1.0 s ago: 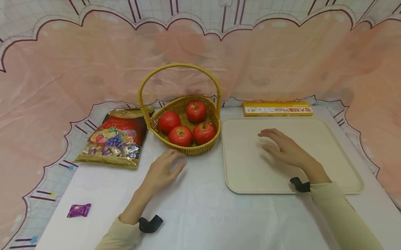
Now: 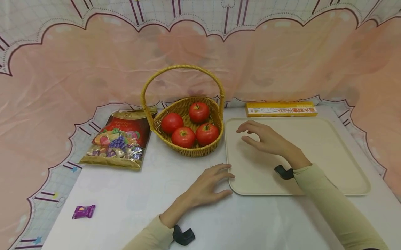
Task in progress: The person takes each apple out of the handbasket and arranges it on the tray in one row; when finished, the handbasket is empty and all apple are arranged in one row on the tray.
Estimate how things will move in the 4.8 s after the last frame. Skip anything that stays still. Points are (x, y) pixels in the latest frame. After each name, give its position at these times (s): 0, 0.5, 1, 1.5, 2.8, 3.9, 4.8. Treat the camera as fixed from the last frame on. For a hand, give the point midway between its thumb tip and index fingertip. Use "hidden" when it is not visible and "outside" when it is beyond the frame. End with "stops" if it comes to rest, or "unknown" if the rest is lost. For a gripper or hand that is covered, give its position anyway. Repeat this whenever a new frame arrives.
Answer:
right hand: (236, 137) (221, 133) (209, 132) (201, 134) (198, 141) (196, 137) (197, 134)

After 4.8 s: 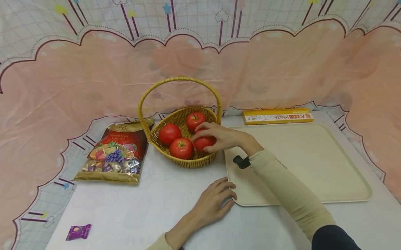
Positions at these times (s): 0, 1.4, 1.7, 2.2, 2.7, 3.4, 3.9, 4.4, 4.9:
red apple: (205, 141) (214, 136) (219, 135) (225, 134) (228, 134) (235, 131) (237, 131) stops
right hand: (195, 145) (205, 138) (210, 137) (217, 134) (220, 134) (226, 130) (229, 130) stops

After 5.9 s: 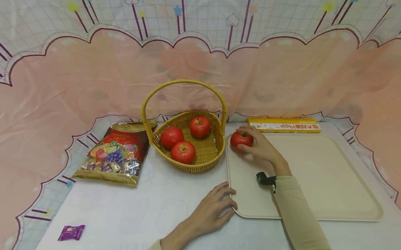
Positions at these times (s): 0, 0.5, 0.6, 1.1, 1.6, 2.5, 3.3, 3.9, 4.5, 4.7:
right hand: (233, 139) (233, 132) (231, 133) (223, 136) (211, 142) (192, 152) (182, 156) (175, 159) stops

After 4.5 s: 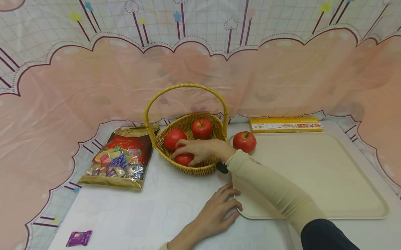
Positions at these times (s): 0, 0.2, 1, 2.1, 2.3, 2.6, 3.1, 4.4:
red apple: (185, 157) (185, 157) (187, 154) (200, 146) (202, 146) (205, 145) (212, 146) (229, 138)
right hand: (177, 163) (177, 162) (178, 159) (191, 151) (193, 150) (196, 150) (203, 149) (221, 140)

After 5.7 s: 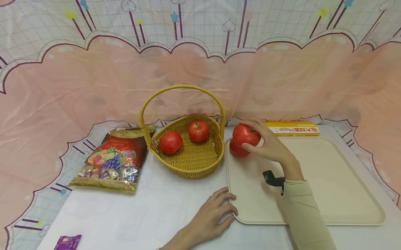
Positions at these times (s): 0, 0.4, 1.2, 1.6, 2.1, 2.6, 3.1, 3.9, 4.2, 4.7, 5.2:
red apple: (246, 135) (251, 136) (259, 137) (263, 138) (265, 140) (265, 142) stops
right hand: (237, 134) (241, 134) (250, 134) (253, 135) (255, 136) (255, 138) (255, 140) (253, 132) (240, 135) (224, 139) (207, 140)

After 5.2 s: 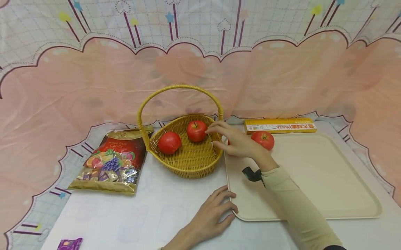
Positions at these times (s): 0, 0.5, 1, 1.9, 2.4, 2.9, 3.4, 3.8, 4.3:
right hand: (206, 139) (194, 137) (188, 134) (186, 132) (185, 133) (184, 139) stops

